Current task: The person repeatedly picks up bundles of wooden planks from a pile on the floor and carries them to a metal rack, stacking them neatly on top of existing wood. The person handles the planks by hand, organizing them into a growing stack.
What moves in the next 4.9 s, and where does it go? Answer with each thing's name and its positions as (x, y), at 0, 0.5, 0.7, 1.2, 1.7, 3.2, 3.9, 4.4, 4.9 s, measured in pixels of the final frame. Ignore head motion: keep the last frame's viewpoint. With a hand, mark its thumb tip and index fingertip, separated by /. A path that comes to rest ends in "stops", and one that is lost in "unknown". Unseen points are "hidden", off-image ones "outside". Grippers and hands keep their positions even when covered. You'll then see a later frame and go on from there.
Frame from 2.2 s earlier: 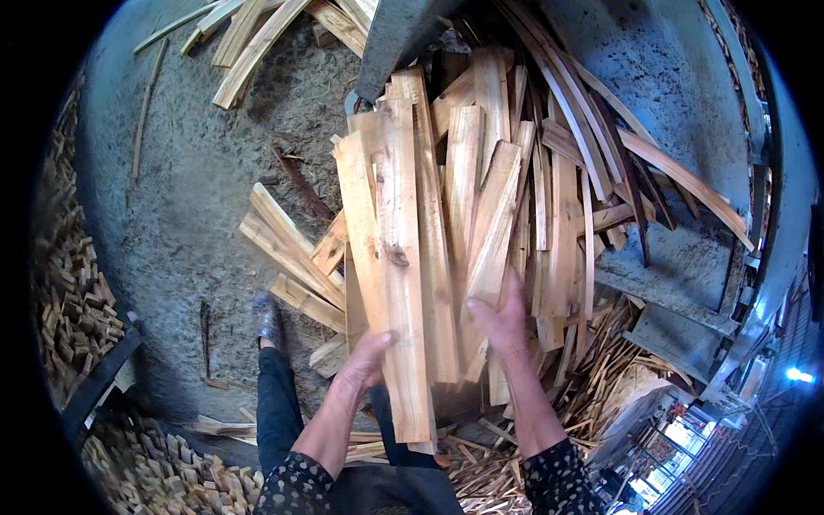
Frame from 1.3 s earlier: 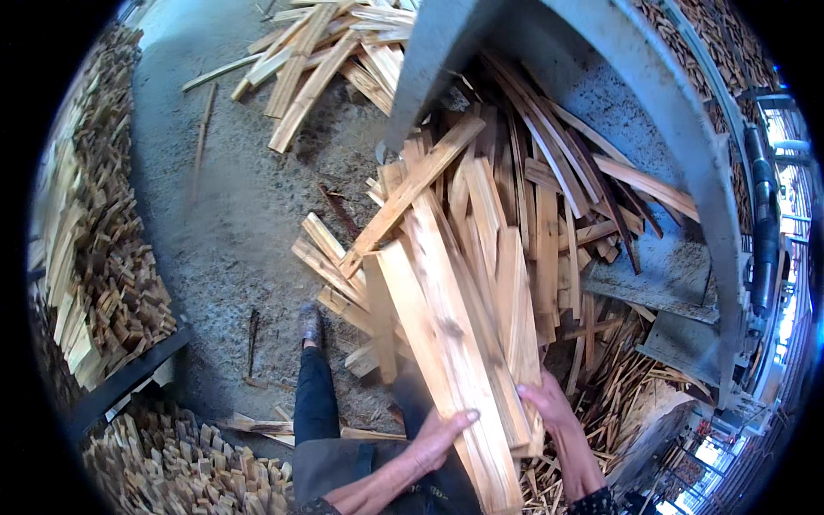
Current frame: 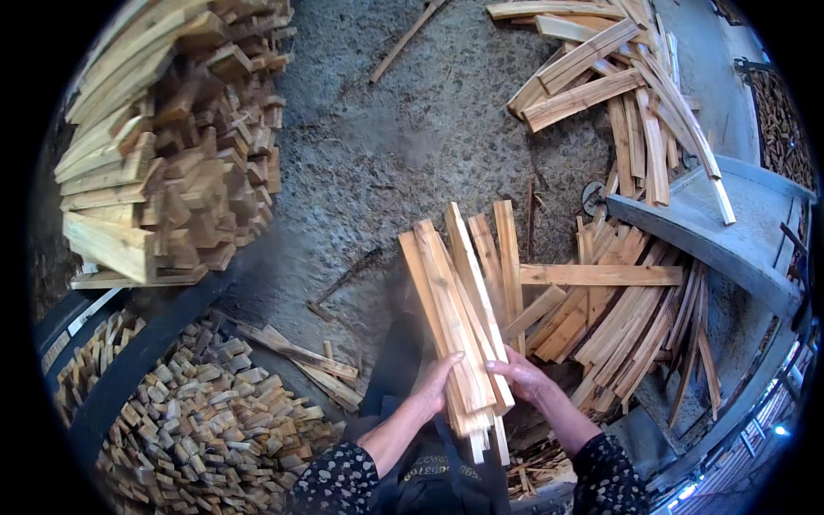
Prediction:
bundle of wooden planks: (457, 328) (457, 320) (450, 318) (458, 271) hidden hidden hidden hidden hidden
left hand: (459, 354)/(464, 354) (450, 359)/(461, 359) (456, 357)/(465, 357) (479, 380)/(475, 351) unknown
right hand: (487, 365)/(483, 346) (485, 369)/(483, 345) (481, 367)/(480, 339) (522, 407)/(521, 344) unknown

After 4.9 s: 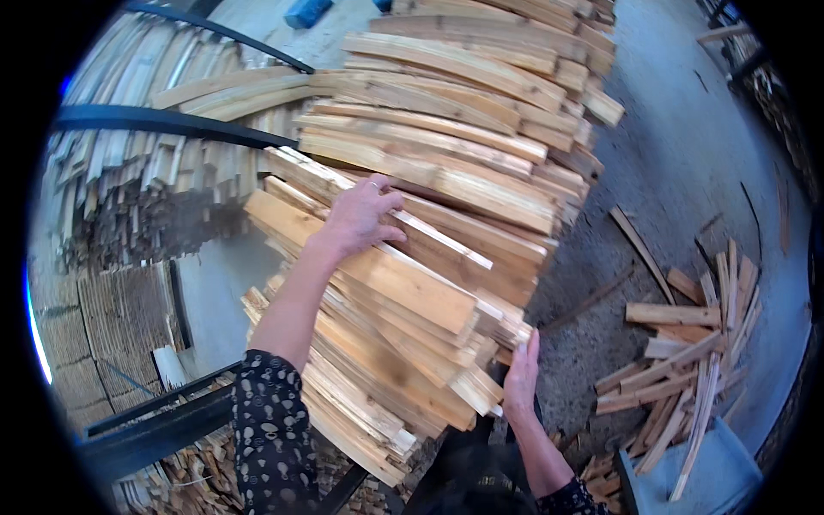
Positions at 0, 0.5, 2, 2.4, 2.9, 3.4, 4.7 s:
flat wooden plank: (590, 492) (590, 492) (590, 492) (591, 491) (515, 490) (525, 462) hidden
narrow wooden plank: hidden hidden (518, 481) (518, 461) (531, 474) (537, 455) hidden
small bundle of pale planks: hidden (526, 458) (526, 458) (526, 458) (526, 458) (526, 458) (562, 493)
left hand: (398, 239)/(397, 210) (423, 279)/(408, 232) (552, 470)/(563, 460) (572, 482)/(575, 472) (489, 490)/(485, 486) (509, 478)/(504, 472) outside/(529, 496)
right hand: (523, 348)/(535, 329) (503, 317)/(515, 306) (480, 499)/(484, 498) (479, 488)/(480, 489) (499, 503)/(506, 504) (515, 486)/(517, 477) outside

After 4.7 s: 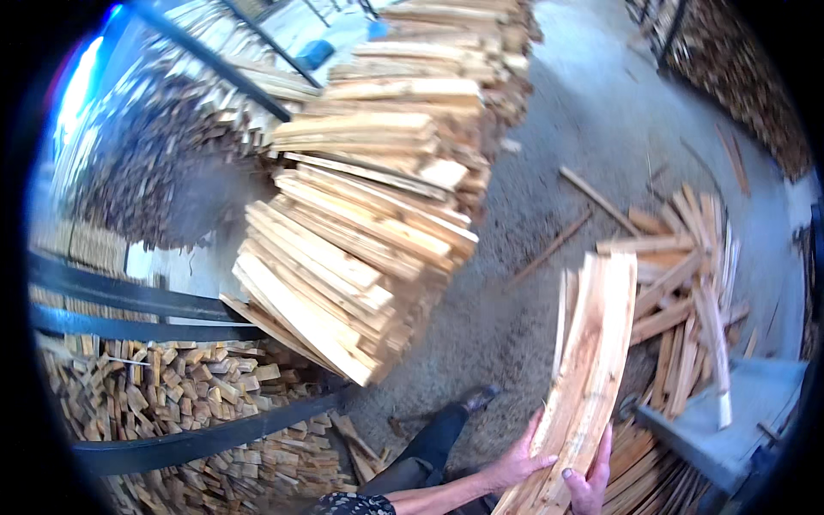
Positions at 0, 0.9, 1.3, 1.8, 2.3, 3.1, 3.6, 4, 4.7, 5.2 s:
small bundle of pale planks: (582, 380) (344, 199) (364, 205) (327, 201) (327, 201) hidden hidden hidden hidden hidden
bundle of wide wooden planks: (608, 496) (608, 496) (608, 496) (608, 496) (608, 496) (608, 496) (608, 496) (608, 496) (618, 499) outside
left hand: (558, 454)/(541, 409) (357, 230)/(334, 212) (358, 148)/(350, 132) (367, 141)/(364, 131) (376, 140)/(375, 134) (378, 141)/(366, 122) (499, 356)/(503, 346) (551, 484)/(548, 475) (583, 488)/(577, 481) (601, 514)/(598, 508)
right hand: (571, 469)/(605, 427) (511, 239)/(511, 235) (469, 243)/(451, 255) (511, 189)/(498, 192) (481, 176)/(478, 174) (537, 459)/(535, 459) outside outside outside outside

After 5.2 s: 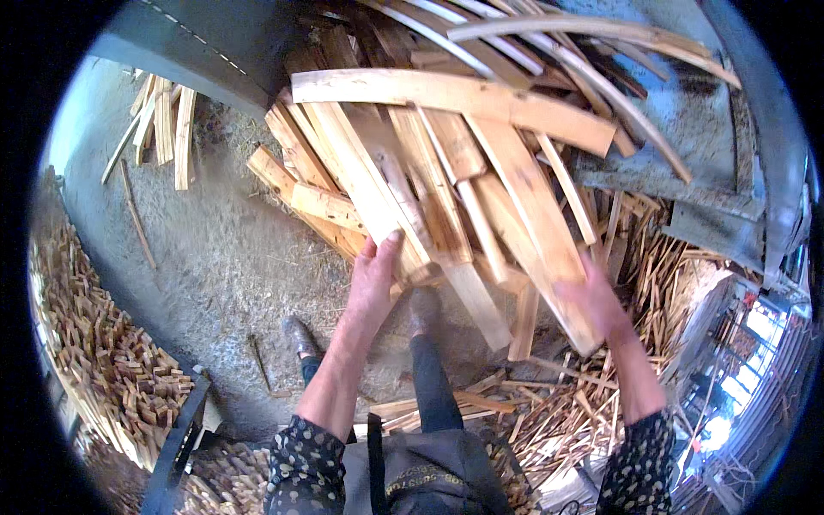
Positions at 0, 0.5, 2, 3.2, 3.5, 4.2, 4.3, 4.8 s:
bundle of wide wooden planks: (444, 193) (480, 295) (379, 220) (386, 242) (390, 250) (420, 385) (418, 419) (309, 461)
left hand: (393, 232)/(398, 225) (438, 330)/(435, 319) (378, 237)/(381, 236) (403, 283)/(400, 271) (404, 301)/(392, 285) (489, 464)/(461, 432) (490, 499)/(463, 460) (417, 508)/(399, 473)
right hand: (556, 284)/(563, 252) (599, 503)/(613, 471) (493, 242)/(507, 204) (452, 247)/(458, 237) (453, 269)/(445, 263) (522, 460)/(519, 414) (529, 490)/(527, 443) outside/(441, 453)

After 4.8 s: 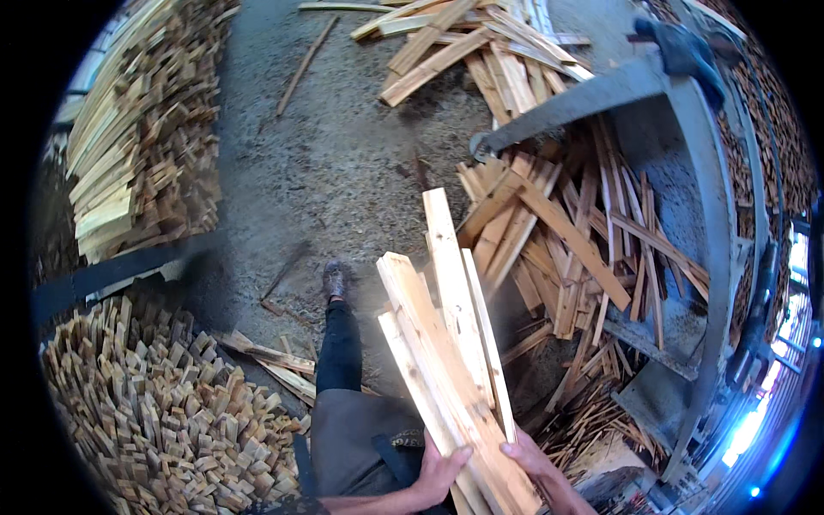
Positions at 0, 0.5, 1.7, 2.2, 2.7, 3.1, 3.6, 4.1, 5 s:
bundle of wide wooden planks: (453, 367) (393, 327) (376, 282) (179, 111) (74, 215) (101, 211) (105, 233) (96, 228) hidden
left hand: (469, 449)/(446, 423) (402, 345)/(402, 349) (385, 295)/(392, 299) (190, 193)/(237, 165) (97, 231)/(126, 213) (129, 328)/(130, 325) (96, 243)/(84, 234) (99, 273)/(97, 266) (428, 244)/(422, 232)
right hand: (504, 446)/(493, 414) (434, 356)/(436, 360) (414, 297)/(418, 288) (245, 178)/(301, 101) (62, 236)/(55, 194) (109, 251)/(97, 236) (116, 152)/(140, 130) (145, 204)/(154, 173) (586, 284)/(606, 263)

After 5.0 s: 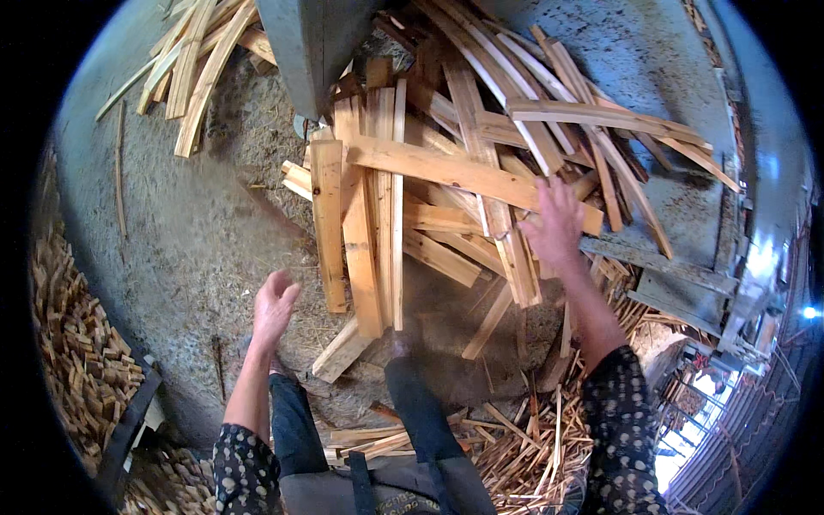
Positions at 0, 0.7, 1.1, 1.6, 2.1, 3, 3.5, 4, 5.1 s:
wide orange-toned plank: (470, 176) (422, 204) (416, 181) stops
knotty wooden plank: (328, 221) (316, 213) (332, 216) (385, 224) (382, 230) (384, 231) (378, 232) (382, 234) (371, 234)
thick wooden plank: (479, 154) (479, 154) (479, 154) (442, 155) (443, 174) stops
thin pale wood strip: hidden (540, 190) (540, 190) (540, 190) (540, 190) (559, 201) (600, 396) hidden hidden
short brown wood piece: hidden (559, 203) (559, 203) (559, 203) (559, 203) (559, 203) (559, 203) (576, 209) hidden
left hand: (294, 287)/(286, 272) (325, 248)/(325, 239) (345, 242)/(323, 227) (409, 248)/(380, 241) (391, 265)/(411, 262) (397, 260)/(406, 267) stops
right hand: (529, 221)/(544, 179) (433, 273)/(449, 250) (480, 222)/(506, 187) (453, 220)/(480, 183) (486, 249)/(503, 213) (554, 255)/(561, 242) (630, 440)/(648, 421) (550, 221)/(572, 216) (588, 222)/(609, 200)

